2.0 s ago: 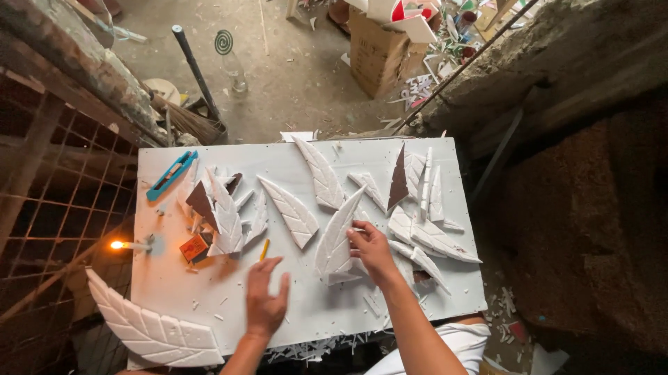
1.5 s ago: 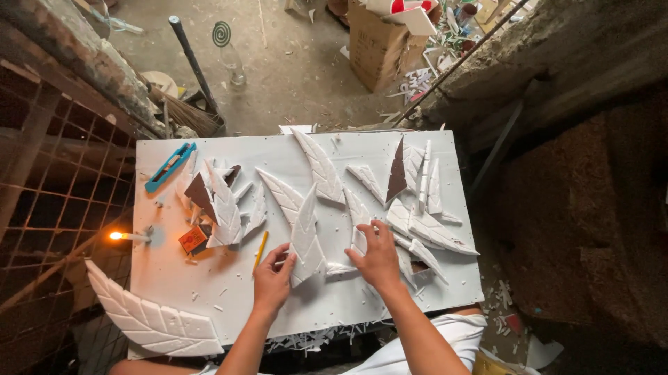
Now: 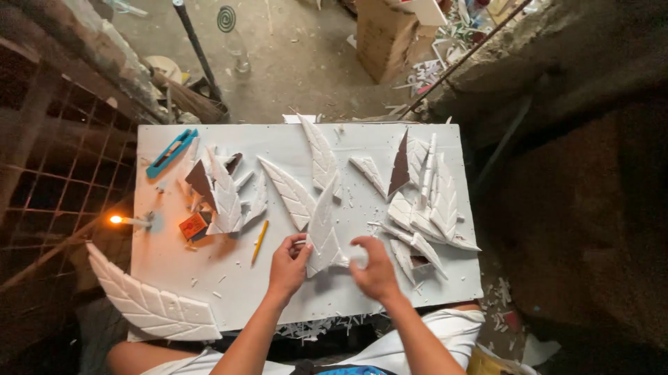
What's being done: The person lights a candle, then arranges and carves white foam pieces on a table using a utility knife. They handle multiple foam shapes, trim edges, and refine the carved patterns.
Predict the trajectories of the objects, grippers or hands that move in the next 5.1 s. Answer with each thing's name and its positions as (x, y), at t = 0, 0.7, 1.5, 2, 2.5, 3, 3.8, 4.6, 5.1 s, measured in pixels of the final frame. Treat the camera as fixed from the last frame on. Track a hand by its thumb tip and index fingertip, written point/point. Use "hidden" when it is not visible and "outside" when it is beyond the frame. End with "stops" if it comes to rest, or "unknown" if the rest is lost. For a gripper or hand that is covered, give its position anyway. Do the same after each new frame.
white carved foam leaf: (323, 231) (230, 222) (290, 224) (294, 259) (294, 259) (294, 259) (294, 266) (301, 272) (291, 272)
blue utility knife: (171, 153) (171, 153) (171, 153) (172, 145) (219, 157) (328, 224) (332, 244) (343, 246) (344, 248)
left hand: (311, 247)/(308, 236) (222, 246)/(214, 239) (239, 181)/(233, 170) (161, 165)/(161, 153) (233, 184)/(225, 180) (295, 242)/(293, 232) (284, 258)/(275, 247) (299, 262)/(291, 245) (295, 258)/(280, 238)
right hand: (352, 259)/(353, 242) (307, 248)/(302, 237) (307, 234)/(308, 224) (323, 243)/(321, 234) (316, 230)/(316, 221) (327, 229)/(323, 232) (337, 233)/(321, 244) (348, 232)/(337, 240) (337, 245)/(337, 239)

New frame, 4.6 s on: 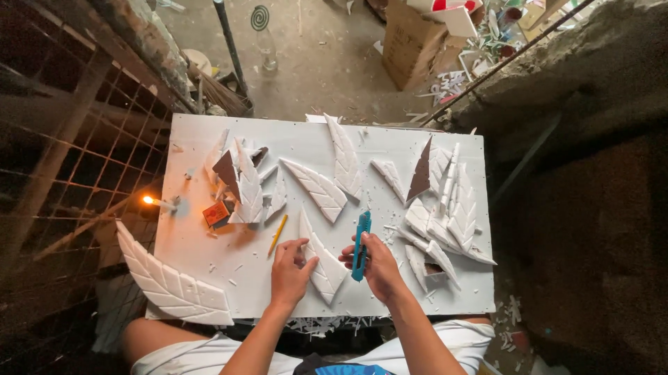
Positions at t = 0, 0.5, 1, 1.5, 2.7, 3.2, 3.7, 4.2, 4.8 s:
white carved foam leaf: (324, 265) (320, 262) (315, 243) stops
blue utility knife: (361, 246) (361, 248) (331, 263) (344, 252) (363, 255) (351, 256) (347, 255) (329, 260) (340, 278)
left hand: (314, 258)/(308, 240) (311, 254)/(298, 233) (313, 256)/(303, 242) (338, 251)/(339, 245) (249, 218)/(241, 220) (342, 266)/(346, 262) (344, 262)/(343, 254) (334, 264)/(335, 251) (341, 276)/(352, 272)
right hand: (366, 233)/(354, 239) (353, 245)/(353, 239) (320, 284)/(328, 251) (347, 237)/(352, 232) (359, 244)/(358, 249) (353, 244)/(350, 245) (351, 243)/(358, 223) (343, 267)/(353, 260) (343, 272)/(333, 290)

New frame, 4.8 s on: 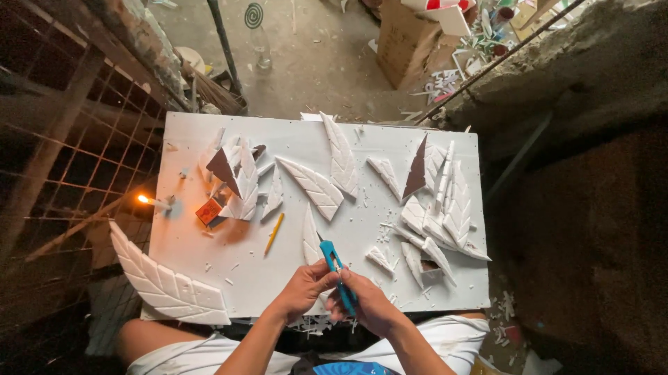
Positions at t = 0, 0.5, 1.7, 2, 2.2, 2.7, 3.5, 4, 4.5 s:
blue utility knife: (337, 275) (358, 258) (326, 214) (339, 223) (338, 244) (327, 250) (323, 245) (321, 242) (325, 249)
left hand: (338, 273)/(349, 269) (312, 279)/(315, 252) (313, 272)/(310, 237) stops
right hand: (341, 270)/(330, 287) (362, 258)/(356, 271) (319, 216)/(327, 215) (337, 230)/(340, 231) (336, 250)/(340, 253) (326, 264)/(329, 243) (325, 258)/(326, 240) (325, 258)/(327, 242) (328, 266)/(329, 250)

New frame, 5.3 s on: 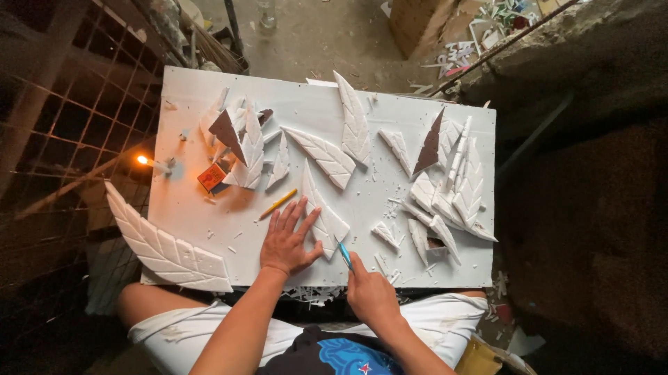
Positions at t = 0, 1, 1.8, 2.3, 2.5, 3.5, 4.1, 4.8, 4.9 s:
white carved foam leaf: (325, 217) (325, 217) (328, 232) (333, 222) (322, 218) (317, 227) (316, 226) (313, 217) (315, 217)
blue utility knife: (347, 257) (371, 224) (521, 305) (435, 242) (368, 239) (327, 203) (322, 199) stops
left hand: (319, 242)/(319, 208) (318, 246)/(318, 212) (308, 227)/(336, 211) (336, 235)/(319, 219) (331, 230)/(309, 219) (312, 210)/(307, 185) stops
right hand: (352, 276)/(351, 254) (364, 243)/(376, 235) (502, 298)/(507, 320) (429, 254)/(420, 258) (369, 251)/(366, 242) (327, 221)/(327, 197) (326, 216)/(327, 195) (325, 215)/(325, 197) (326, 218)/(326, 200)

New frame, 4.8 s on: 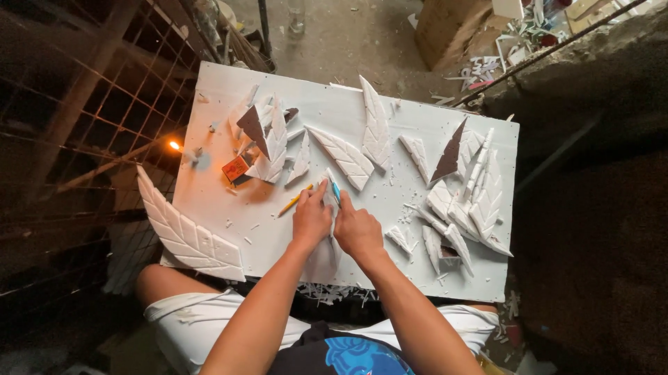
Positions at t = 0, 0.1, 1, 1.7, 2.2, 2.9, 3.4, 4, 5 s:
blue utility knife: (337, 196) (338, 198) (346, 228) (351, 261) (383, 246) (429, 249) outside (356, 251) (356, 269)
left hand: (329, 209)/(325, 183) (328, 209)/(325, 183) (332, 214)/(325, 183) (334, 215)/(323, 180) (333, 218)/(320, 182) (333, 217)/(328, 195) (342, 225)/(330, 223) stops
right hand: (340, 213)/(342, 196) (342, 216)/(343, 199) (348, 244)/(350, 226) (352, 281)/(356, 258) (368, 257)/(380, 267) (417, 263)/(423, 264) (500, 354)/(500, 353) (355, 273)/(360, 243) (359, 291)/(361, 261)

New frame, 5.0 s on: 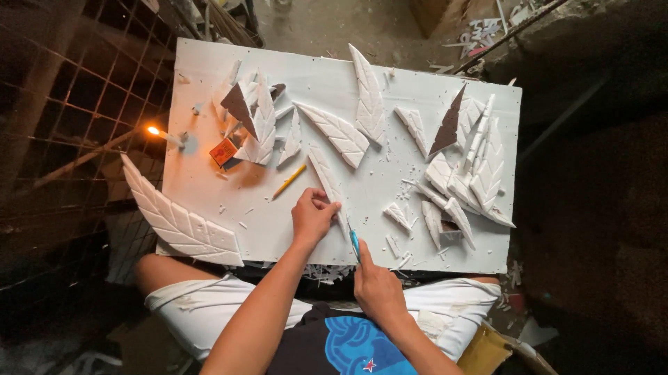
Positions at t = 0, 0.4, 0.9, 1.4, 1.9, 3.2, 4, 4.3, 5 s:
white carved foam leaf: (330, 185) (329, 186) (329, 186) (329, 183) (324, 171) stops
blue utility knife: (356, 248) (369, 246) (351, 223) (362, 248) (351, 201) (356, 186) (353, 233) (351, 234) (361, 271)
left hand: (338, 204)/(327, 199) (338, 204)/(327, 199) (339, 207)/(326, 198) (337, 203)/(324, 195) (336, 193)/(324, 188) (331, 190)/(324, 188) (337, 201)/(324, 194) stops
right hand: (359, 270)/(360, 240) (368, 268)/(372, 237) (354, 244)/(354, 216) (364, 271)/(364, 240) (349, 207)/(356, 202) (343, 198)/(349, 194) (351, 247)/(355, 223) (351, 249)/(354, 225) (362, 283)/(362, 261)

